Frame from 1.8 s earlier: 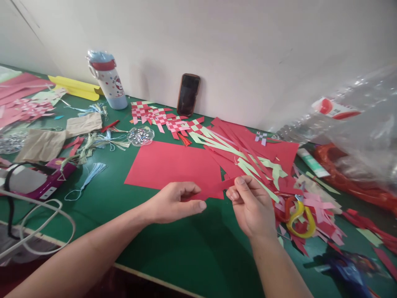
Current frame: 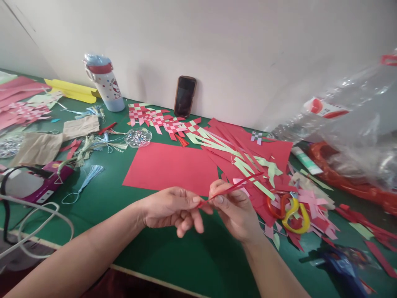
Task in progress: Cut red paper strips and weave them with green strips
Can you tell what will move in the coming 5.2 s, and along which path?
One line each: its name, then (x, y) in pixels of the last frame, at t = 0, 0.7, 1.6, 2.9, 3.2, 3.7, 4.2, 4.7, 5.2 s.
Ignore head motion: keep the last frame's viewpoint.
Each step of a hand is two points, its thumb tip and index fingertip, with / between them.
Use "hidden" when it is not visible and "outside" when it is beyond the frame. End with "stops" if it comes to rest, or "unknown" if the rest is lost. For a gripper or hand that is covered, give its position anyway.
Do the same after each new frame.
red paper strip: (233, 188) (223, 180) (211, 192) (175, 174) (181, 172) (184, 170) (185, 171) hidden hidden
light green paper strip: hidden hidden hidden hidden hidden hidden (232, 140) (194, 183) (206, 197)
left hand: (203, 197)/(209, 212) (203, 199)/(199, 208) (199, 200)/(197, 214) (165, 172)/(179, 165) (174, 175)/(186, 174) (178, 177)/(188, 178) (178, 174)/(188, 166) (183, 175)/(195, 162) (180, 176)/(193, 162)
right hand: (216, 196)/(215, 199) (213, 185)/(213, 190) (218, 181)/(215, 183) (244, 156)/(247, 156) (241, 155)/(245, 156) (219, 150)/(220, 144) (228, 131)/(228, 135) (194, 187)/(199, 193) (205, 203)/(208, 211)

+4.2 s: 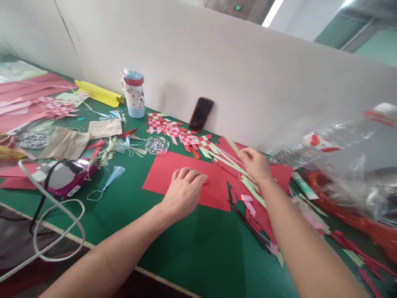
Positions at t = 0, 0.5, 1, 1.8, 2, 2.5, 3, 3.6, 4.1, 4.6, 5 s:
red paper strip: (205, 183) hidden hidden (191, 184) stops
light green paper strip: (243, 159) (217, 195) (226, 209) (241, 194) (241, 193) (240, 192) (241, 192) (242, 191) (244, 192) (251, 200) (261, 204)
left hand: (197, 184)/(206, 178) (206, 187)/(218, 177) (201, 187)/(214, 176) (228, 218)/(227, 220) (231, 223)/(233, 224) (230, 215)/(231, 222) (231, 223)/(229, 224) (228, 218)/(226, 222) (222, 218)/(226, 220) (224, 217)/(222, 229) (229, 215)/(219, 214)
right hand: (240, 150)/(239, 154) (219, 199)/(219, 205) (227, 214)/(226, 223) (248, 209)/(246, 208) (240, 202)/(238, 202) (236, 200)/(235, 202) (239, 200)/(236, 200) (240, 199)/(239, 200) (246, 196)/(244, 200) (227, 207)/(226, 209) (241, 199)/(240, 201)

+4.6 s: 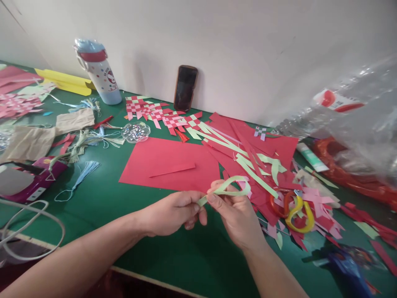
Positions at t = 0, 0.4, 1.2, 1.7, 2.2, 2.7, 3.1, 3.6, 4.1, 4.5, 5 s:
light green paper strip: (239, 182) (251, 185) (249, 186) (252, 189) (252, 190) (239, 183) (227, 191) (219, 190) (219, 192) (219, 191) (213, 196)
left hand: (206, 205)/(204, 219) (211, 202)/(203, 201) (206, 203)/(203, 201) (203, 198)/(203, 200) (207, 199)/(202, 201) (203, 199)/(200, 205) (209, 206)/(205, 206) (205, 200)/(200, 213) stops
right hand: (209, 193)/(210, 195) (225, 182)/(227, 184) (212, 190)/(210, 195) (210, 191)/(209, 196) (208, 192)/(209, 198) (233, 181)/(230, 184) (214, 192)/(213, 199) (224, 186)/(222, 191) (225, 184)/(223, 189) (226, 184)/(224, 191) (212, 192)/(213, 204)

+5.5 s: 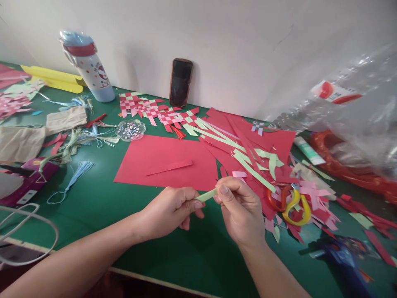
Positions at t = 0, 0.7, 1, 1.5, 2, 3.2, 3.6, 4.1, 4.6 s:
light green paper strip: (208, 195) (214, 188) (214, 188) (224, 183) (223, 184) (224, 187) (221, 183) (223, 183) (219, 182)
left hand: (202, 203)/(199, 217) (199, 198)/(199, 213) (199, 197)/(194, 217) (199, 192)/(197, 203) (200, 194)/(198, 204) (201, 185)/(209, 201) (203, 193)/(197, 203) (206, 193)/(196, 202) (201, 191)/(194, 200)
right hand: (220, 185)/(220, 196) (219, 182)/(218, 188) (218, 183)/(217, 189) (222, 184)/(219, 182) (234, 174)/(233, 182) (220, 187)/(220, 194) (215, 182)/(213, 186) (229, 174)/(230, 183) (246, 168)/(243, 173)

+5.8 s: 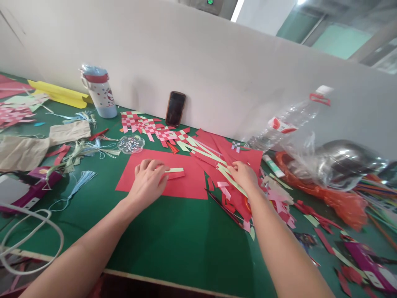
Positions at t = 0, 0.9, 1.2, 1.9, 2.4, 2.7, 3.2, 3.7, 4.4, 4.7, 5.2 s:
red paper strip: (214, 162) (201, 196) (209, 187) (203, 179) (201, 180) (200, 183) (199, 183) (177, 169) (179, 171) stops
left hand: (164, 174)/(167, 171) (190, 199)/(198, 186) (196, 199)/(195, 204) (199, 205)/(203, 210) (200, 204)/(203, 206) (202, 210)/(204, 214) (205, 207)/(203, 213) (188, 183)/(191, 180) (191, 186)/(194, 183) stops
right hand: (228, 167)/(231, 165) (203, 208)/(203, 212) (220, 202)/(218, 200) (203, 193)/(205, 194) (200, 194)/(203, 196) (199, 193)/(202, 196) (198, 194)/(200, 195) (188, 200)/(188, 199) (188, 198)/(187, 203) stops

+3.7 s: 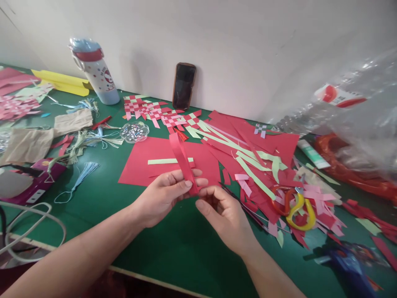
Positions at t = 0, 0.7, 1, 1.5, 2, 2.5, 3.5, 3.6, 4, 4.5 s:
red paper strip: (183, 161) (187, 164) (187, 163) (187, 164) (187, 164) (198, 162) (222, 189) stops
left hand: (197, 180)/(202, 174) (201, 184)/(206, 179) (200, 184)/(205, 179) (201, 184)/(205, 180) (201, 183)/(206, 180) (203, 186)/(202, 191) (199, 214)/(196, 218) (200, 215)/(197, 218) (216, 205)/(210, 211) (206, 203)/(207, 217)
right hand: (198, 199)/(198, 197) (198, 196)/(197, 201) (198, 196)/(199, 203) (195, 197)/(195, 201) (197, 195)/(197, 202) (202, 192)/(207, 206) (220, 185)/(220, 187) (220, 186)/(220, 188) (214, 191)/(212, 195) (214, 189)/(212, 192)

